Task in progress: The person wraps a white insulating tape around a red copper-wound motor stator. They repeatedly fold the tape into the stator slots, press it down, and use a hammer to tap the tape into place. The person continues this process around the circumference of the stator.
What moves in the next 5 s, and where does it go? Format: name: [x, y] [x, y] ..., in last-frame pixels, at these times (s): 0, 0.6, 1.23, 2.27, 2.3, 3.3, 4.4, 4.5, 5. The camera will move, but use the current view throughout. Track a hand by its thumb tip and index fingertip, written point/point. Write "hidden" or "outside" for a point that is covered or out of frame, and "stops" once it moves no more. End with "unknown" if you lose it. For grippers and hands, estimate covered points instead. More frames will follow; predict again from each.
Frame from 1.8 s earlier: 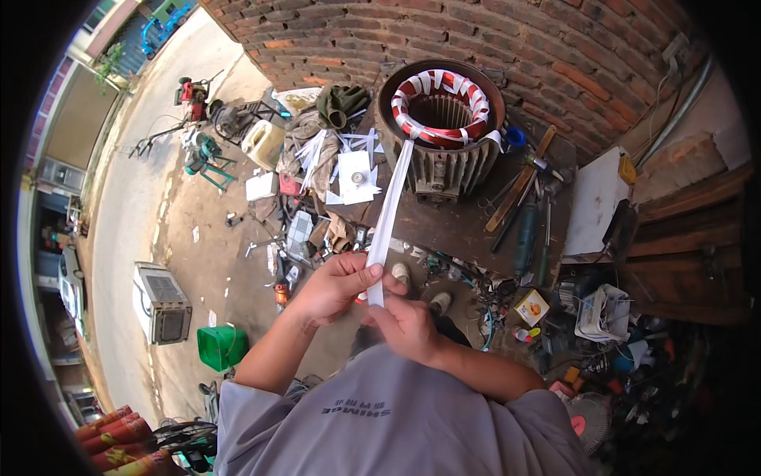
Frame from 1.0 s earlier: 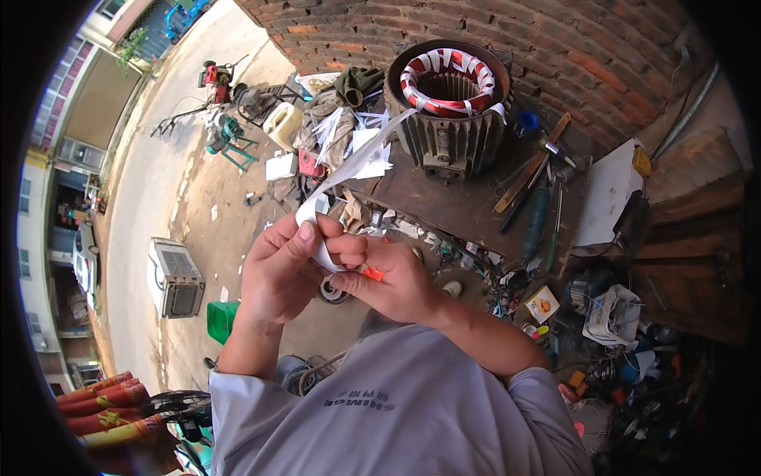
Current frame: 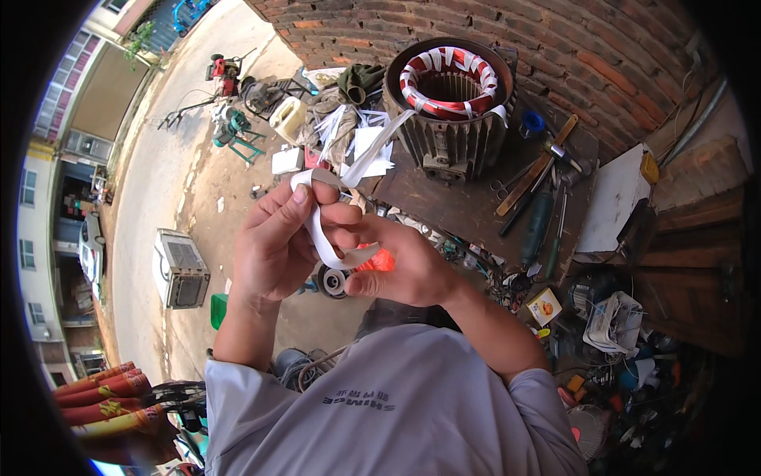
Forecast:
white insulating tape strip: [304, 190] [277, 184] [274, 202] [433, 163] [430, 154] [503, 134] [431, 140] [433, 137] [455, 138]
copper wire threading needle: hidden hidden hidden [472, 166] [464, 167] [450, 151] hidden hidden [447, 110]
left hand: [291, 188]/[322, 190] [256, 165]/[284, 162] [254, 175]/[275, 172] [404, 188]/[422, 175] [420, 185]/[442, 175] [371, 126]/[378, 149] [439, 125]/[446, 123] [439, 133]/[443, 133] [443, 89]/[441, 83]
right hand: [342, 284]/[332, 239] [361, 285]/[364, 284] [429, 299]/[431, 296] [486, 207]/[486, 206] [472, 206]/[475, 205] [488, 143]/[492, 151] [446, 152]/[448, 149] [447, 148]/[449, 146] [449, 175]/[445, 162]

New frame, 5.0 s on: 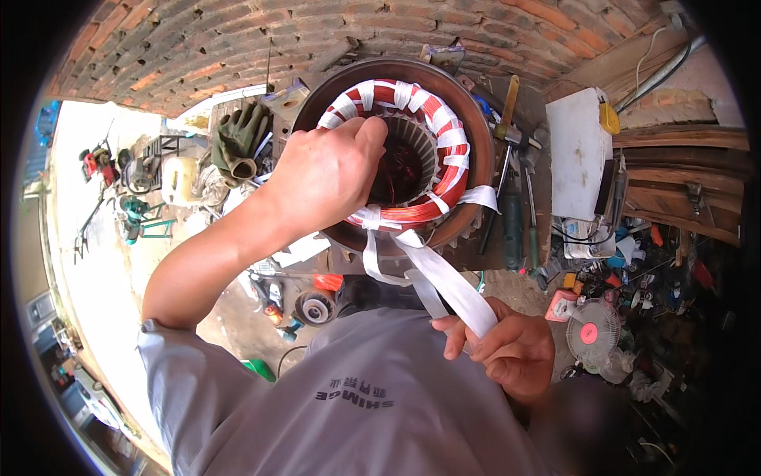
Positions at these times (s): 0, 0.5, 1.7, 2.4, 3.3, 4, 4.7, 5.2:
white insulating tape strip: [452, 286] [447, 299] [462, 262] [389, 231] [530, 294] [489, 261] [464, 247] [455, 252]
copper wire threading needle: [394, 190] hidden [232, 162] [292, 213] hidden [387, 159] hidden hidden
left hand: [372, 153]/[366, 146] [386, 148]/[377, 140] [186, 180]/[187, 174] [283, 203]/[299, 202] [389, 193]/[387, 195] [366, 170]/[389, 151] [366, 130]/[376, 123] [379, 185]/[409, 173]
right hand: [477, 365]/[466, 353] [466, 358]/[447, 349] [424, 287]/[415, 156] [430, 221]/[421, 210] [680, 285]/[674, 286] [602, 256]/[593, 252] [587, 257]/[573, 257] [572, 248]/[558, 245]

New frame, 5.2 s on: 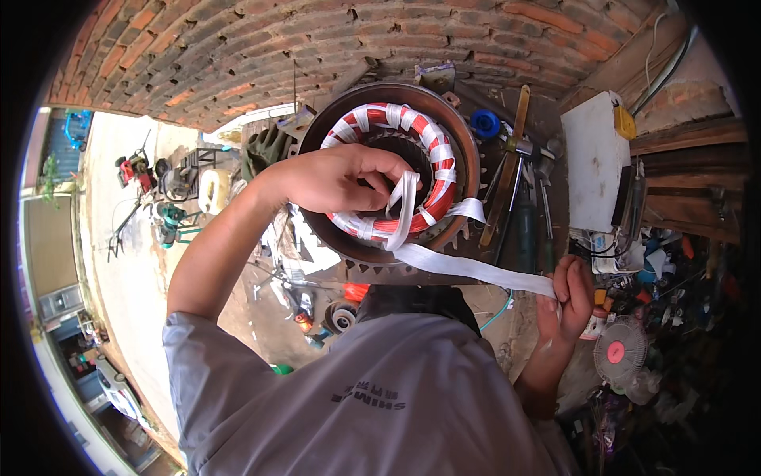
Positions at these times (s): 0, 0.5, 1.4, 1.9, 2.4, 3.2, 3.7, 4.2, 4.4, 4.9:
white insulating tape strip: [452, 265] [417, 249] [430, 196] [402, 262] [398, 240] [388, 247] [392, 247] [402, 262] [398, 264] [393, 275]
left hand: [379, 201]/[409, 190] [370, 217]/[402, 210] [406, 193]/[401, 180] [385, 254]/[391, 240] [386, 237]/[384, 225] [371, 214]/[383, 208] [378, 301]/[395, 286] [382, 280]/[403, 248] [381, 269]/[397, 245] [368, 277]/[388, 253]
right hand: [578, 264]/[563, 261] [489, 230]/[488, 212] [441, 202]/[443, 187] [429, 224]/[403, 244] [402, 241]/[391, 262] [380, 276]/[387, 295] [392, 256]/[385, 283] [403, 261]/[399, 287] [395, 264]/[398, 284] [509, 185]/[522, 192]

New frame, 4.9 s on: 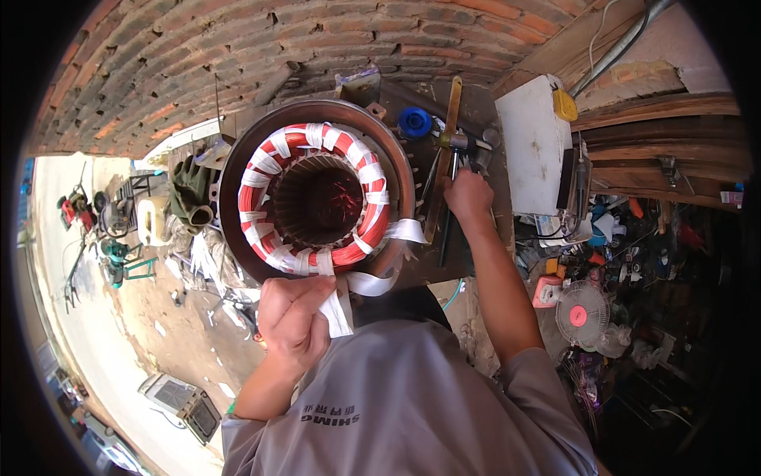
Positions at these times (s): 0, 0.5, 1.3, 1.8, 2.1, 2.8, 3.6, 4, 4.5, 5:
white insulating tape strip: [339, 303] [359, 295] [361, 299] [363, 301] [360, 299] [340, 300] [344, 288] [345, 296] [339, 289] [338, 290]
soft-faced mallet with steel handle: [453, 178] [532, 142] [371, 107] [389, 222] [391, 223] [466, 148] [453, 160] stops
left hand: [314, 308]/[329, 284] [354, 315]/[356, 290] [362, 315]/[360, 303] [364, 319]/[361, 306] [362, 318]/[360, 304] [338, 321]/[343, 301] [346, 350]/[358, 333] [334, 265]/[328, 246] [317, 273]/[324, 253] [314, 275]/[320, 250]
right hand: [445, 179]/[459, 183] [527, 156]/[533, 159] [424, 127]/[362, 93] [460, 234]/[395, 214] [454, 230]/[384, 216] [456, 152]/[468, 137] [350, 297]/[358, 326] [351, 296]/[363, 330] [342, 286]/[347, 316] [349, 291]/[367, 326]

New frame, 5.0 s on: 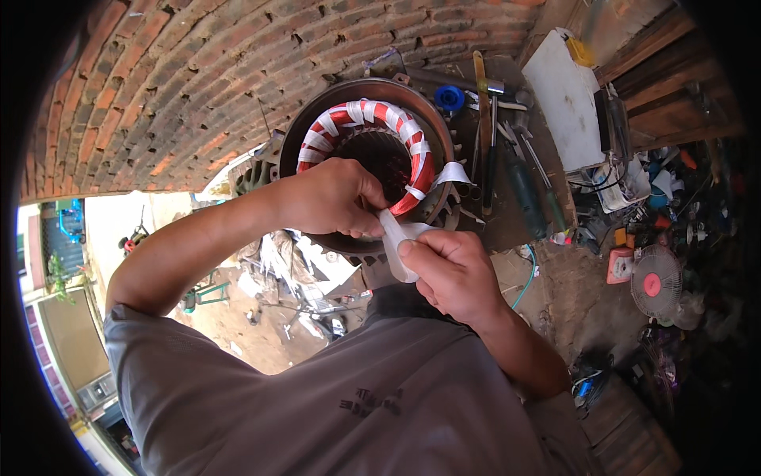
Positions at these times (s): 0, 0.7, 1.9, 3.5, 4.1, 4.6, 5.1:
white insulating tape strip: [398, 248] [401, 256] [500, 147] [448, 202] [456, 190] [469, 212] [480, 318]
left hand: [374, 238]/[379, 217] [390, 237]/[375, 221] [389, 226]/[373, 222] [402, 241]/[391, 229] [390, 246]/[381, 233] [403, 238]/[386, 224] [430, 282]/[415, 270]
right hand: [407, 243]/[428, 278] [450, 241]/[455, 223] [518, 165]/[525, 186] [463, 173]/[502, 192] [485, 147]/[535, 163] [525, 228]/[544, 200] [586, 324]/[602, 299]

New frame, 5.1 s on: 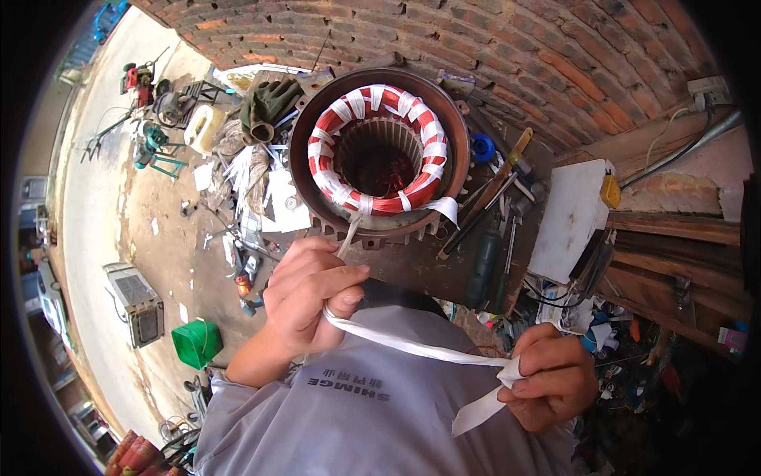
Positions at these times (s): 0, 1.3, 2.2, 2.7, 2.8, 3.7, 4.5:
white insulating tape strip: [398, 343] [378, 322] [420, 333] [459, 320] [452, 296] [477, 320] [426, 346]
copper wire threading needle: hidden hidden hidden hidden hidden [586, 379] [589, 287]
left hand: [374, 287]/[367, 269] [288, 314]/[283, 298] [362, 318]/[336, 255] [387, 280]/[395, 275] [397, 278]/[411, 266] [394, 272]/[410, 262] [300, 287]/[317, 298]
right hand: [481, 399]/[506, 386] [519, 293]/[520, 287] [601, 303]/[599, 294] [571, 381]/[567, 375] [566, 389]/[563, 379] [579, 380]/[576, 376] [576, 327]/[573, 317]

